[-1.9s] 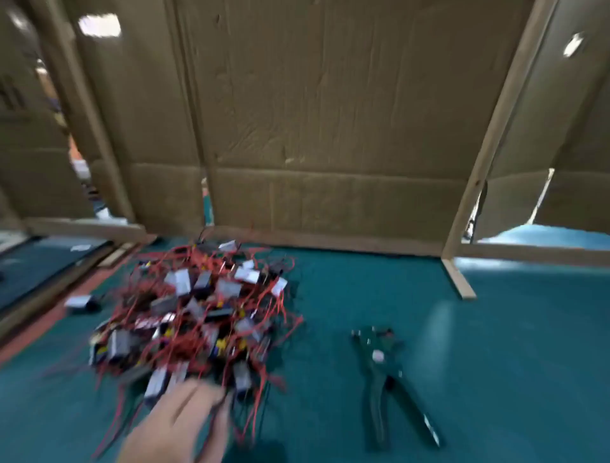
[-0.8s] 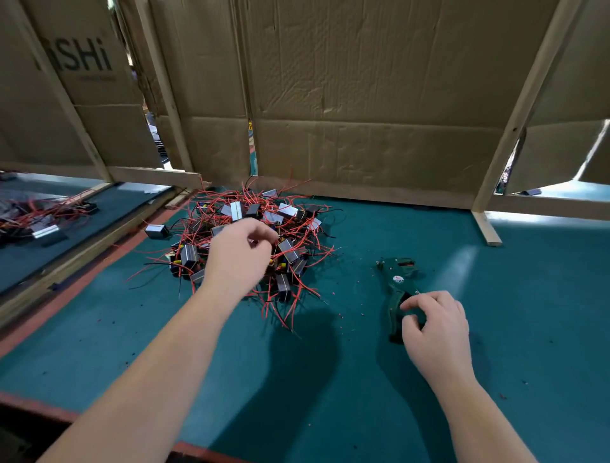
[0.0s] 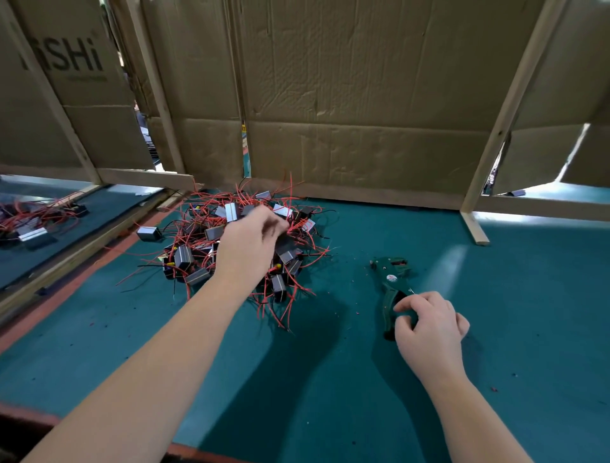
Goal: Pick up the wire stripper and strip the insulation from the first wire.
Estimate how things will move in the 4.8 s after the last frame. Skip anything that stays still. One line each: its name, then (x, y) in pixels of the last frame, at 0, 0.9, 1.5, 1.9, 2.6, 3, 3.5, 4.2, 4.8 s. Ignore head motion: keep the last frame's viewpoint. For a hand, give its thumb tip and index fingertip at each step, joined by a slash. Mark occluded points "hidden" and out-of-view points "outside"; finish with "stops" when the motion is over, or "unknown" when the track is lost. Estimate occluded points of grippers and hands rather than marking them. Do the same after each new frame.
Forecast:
green wire stripper: (392, 283) (392, 283) (424, 285) (418, 273) (394, 289) stops
left hand: (281, 219)/(278, 224) (342, 248)/(349, 246) (337, 257)/(348, 250) (346, 249)/(352, 252) (352, 255)/(358, 252) (341, 255)/(349, 261) (341, 254)/(347, 259) (341, 255)/(348, 261) (344, 252)/(349, 254)
right hand: (409, 322)/(392, 314) (365, 318)/(389, 292) (434, 313)/(419, 293) (405, 279)/(383, 276) (386, 300)/(354, 311) (385, 297)/(362, 320) (386, 296)/(363, 320) (383, 302)/(362, 323) (389, 290)/(364, 323)

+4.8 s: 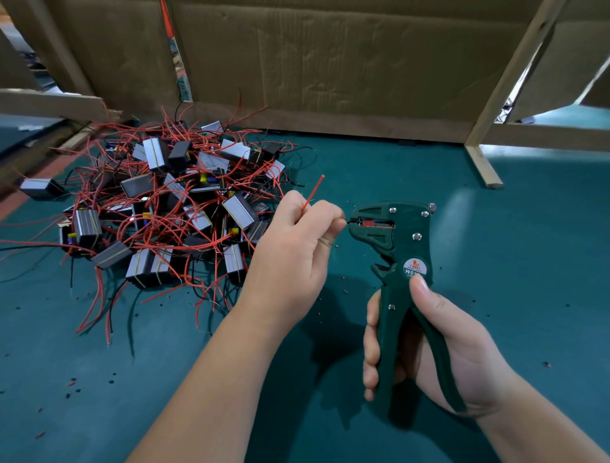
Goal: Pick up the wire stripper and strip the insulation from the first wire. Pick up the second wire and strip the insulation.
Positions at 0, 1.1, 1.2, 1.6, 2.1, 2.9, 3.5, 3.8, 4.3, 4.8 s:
green wire stripper: (410, 276) (414, 273) (415, 273) (424, 263) (373, 278) (496, 223) (488, 227) (485, 227) (464, 238) (498, 230)
small black and silver module with wires: (239, 211) (239, 211) (239, 211) (239, 211) (239, 211) (241, 193) (382, 262) (343, 208) (317, 214) (366, 255)
left hand: (332, 214)/(338, 216) (339, 215)/(343, 214) (337, 215)/(344, 214) (340, 221)/(348, 208) (316, 206)/(338, 206) (270, 223)/(252, 183) (384, 284)/(396, 240) (357, 216)/(313, 183) (353, 224)/(313, 207) (386, 262)/(387, 247)
right hand: (413, 286)/(366, 326) (409, 305)/(365, 317) (408, 294)/(368, 320) (418, 260)/(390, 314) (363, 334)/(332, 290) (454, 250)/(457, 245) (479, 267)/(395, 230) (483, 267)/(399, 237) (484, 275)/(392, 240) (511, 256)/(423, 220)

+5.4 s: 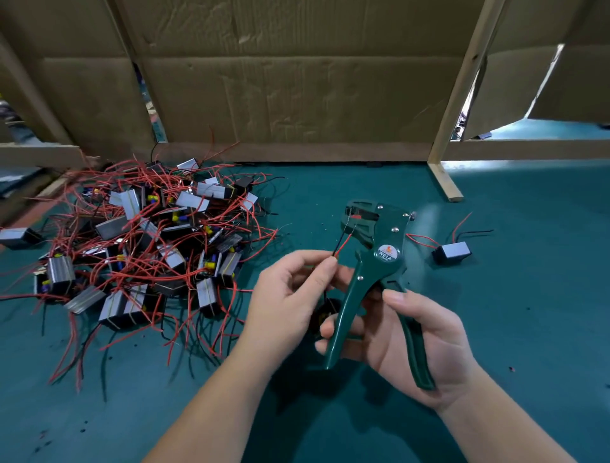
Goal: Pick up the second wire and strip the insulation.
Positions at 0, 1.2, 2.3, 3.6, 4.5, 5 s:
green wire stripper: (383, 262) (360, 283) (390, 266) (364, 295) (373, 276) (363, 292)
small black and silver module with wires: (327, 313) (274, 300) hidden hidden hidden hidden
left hand: (338, 262)/(339, 262) (300, 243)/(299, 250) (295, 244)/(298, 231) (308, 255)/(310, 256) (286, 240)/(300, 239) (297, 246)/(304, 249)
right hand: (377, 297)/(314, 269) (365, 314)/(305, 311) (366, 310)/(329, 265) (352, 342)/(325, 339) (378, 308)/(333, 307) (361, 337)/(325, 335)

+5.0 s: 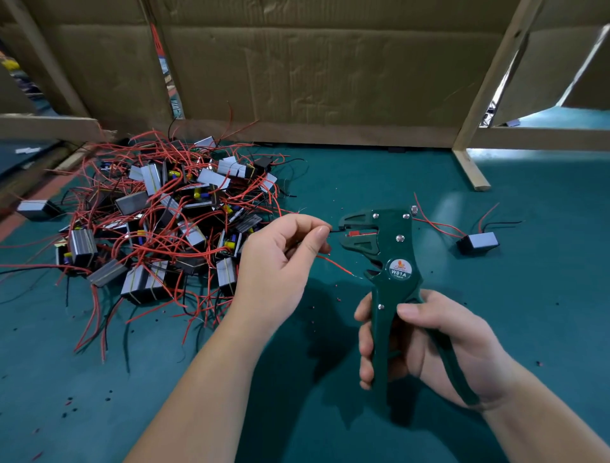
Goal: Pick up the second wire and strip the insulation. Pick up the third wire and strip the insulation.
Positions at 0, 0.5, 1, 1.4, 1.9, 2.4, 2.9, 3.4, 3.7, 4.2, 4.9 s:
green wire stripper: (397, 277) (405, 267) (362, 290) (500, 234) (485, 239) (422, 252) (422, 254) (399, 275) stops
small black and silver module with wires: hidden hidden (323, 282) (362, 270) (414, 255) (469, 239) stops
small black and silver module with wires: hidden (250, 247) hidden hidden hidden (337, 275) (306, 282) hidden hidden hidden hidden
left hand: (323, 228)/(333, 231) (316, 227)/(326, 221) (300, 228)/(304, 201) (274, 241)/(283, 229) (289, 229)/(295, 215) (337, 248)/(321, 203) (328, 234)/(325, 219) (320, 235)/(312, 214) (301, 217)/(323, 212) (309, 238)/(318, 202) (319, 234)/(322, 235)
right hand: (398, 322)/(353, 319) (387, 290)/(373, 314) (351, 332)/(321, 314) (474, 233)/(445, 228) (460, 239)/(423, 232) (416, 289)/(362, 268) (416, 288)/(367, 275) (383, 317)/(364, 317) (378, 288)/(366, 317) (394, 309)/(343, 307) (399, 311)/(344, 311)

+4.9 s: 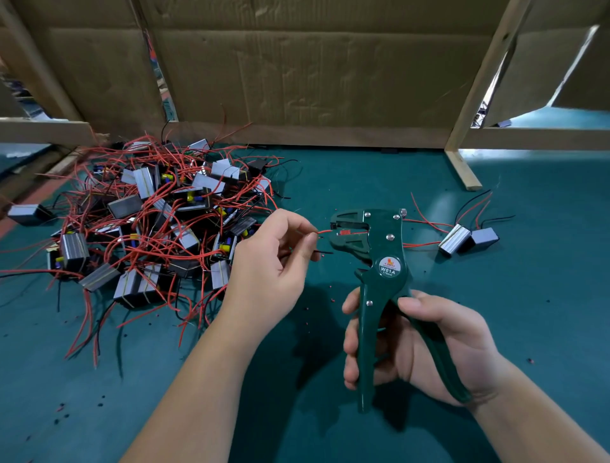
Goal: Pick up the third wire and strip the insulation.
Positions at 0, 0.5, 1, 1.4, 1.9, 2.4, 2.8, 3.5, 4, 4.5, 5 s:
green wire stripper: (386, 274) (386, 278) (393, 266) (356, 289) (464, 236) (419, 244) (423, 243) (389, 265) (384, 275) (388, 275) (396, 269)
small black and silver module with wires: hidden hidden hidden (326, 278) hidden hidden hidden (444, 251) stops
small black and silver module with wires: hidden hidden hidden hidden hidden (266, 255) (324, 271) (302, 271) hidden hidden hidden
left hand: (311, 236)/(315, 236) (319, 238)/(323, 241) (301, 237)/(309, 225) (309, 235)/(302, 208) (275, 261)/(255, 240) (277, 252)/(256, 223) (331, 258)/(329, 269) (308, 222)/(328, 218) (323, 232)/(326, 229) (315, 239)/(314, 244) (314, 237)/(318, 243)
right hand: (389, 311)/(336, 311) (379, 314)/(350, 317) (378, 289)/(344, 298) (345, 351)/(311, 305) (432, 260)/(424, 250) (405, 279)/(379, 249) (406, 280)/(373, 247) (395, 307)/(340, 285) (386, 323)/(339, 313) (399, 317)/(346, 313) (374, 290)/(369, 314)

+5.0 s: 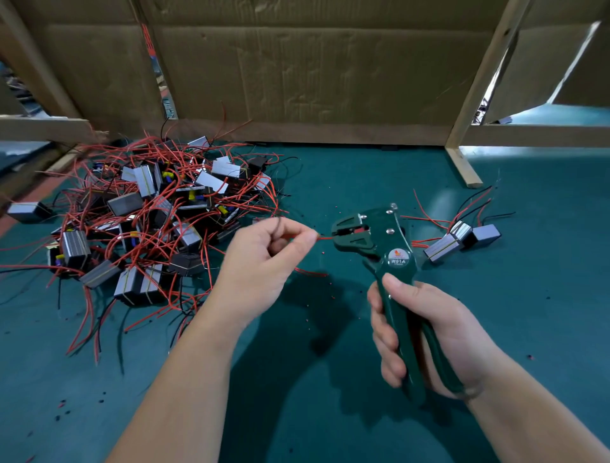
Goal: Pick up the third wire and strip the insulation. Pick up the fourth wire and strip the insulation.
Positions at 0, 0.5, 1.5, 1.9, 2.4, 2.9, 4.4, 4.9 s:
green wire stripper: (396, 265) (404, 258) (399, 260) (354, 288) (455, 228) (413, 245) (415, 244) hidden
small black and silver module with wires: hidden hidden hidden (318, 278) (392, 266) (485, 251) stops
small black and silver module with wires: (231, 286) (231, 286) (231, 286) (231, 286) (268, 277) (313, 266) (363, 292) hidden
left hand: (315, 234)/(319, 239) (307, 227)/(312, 248) (311, 231)/(319, 252) (325, 236)/(343, 230) (259, 266)/(256, 243) (313, 229)/(303, 193) (269, 197)/(346, 206) (351, 231)/(358, 262)
right hand: (374, 286)/(369, 310) (409, 292)/(355, 287) (384, 280)/(356, 291) (349, 341)/(325, 296) (424, 265)/(418, 245) (411, 298)/(360, 254) (434, 269)/(345, 240) unknown

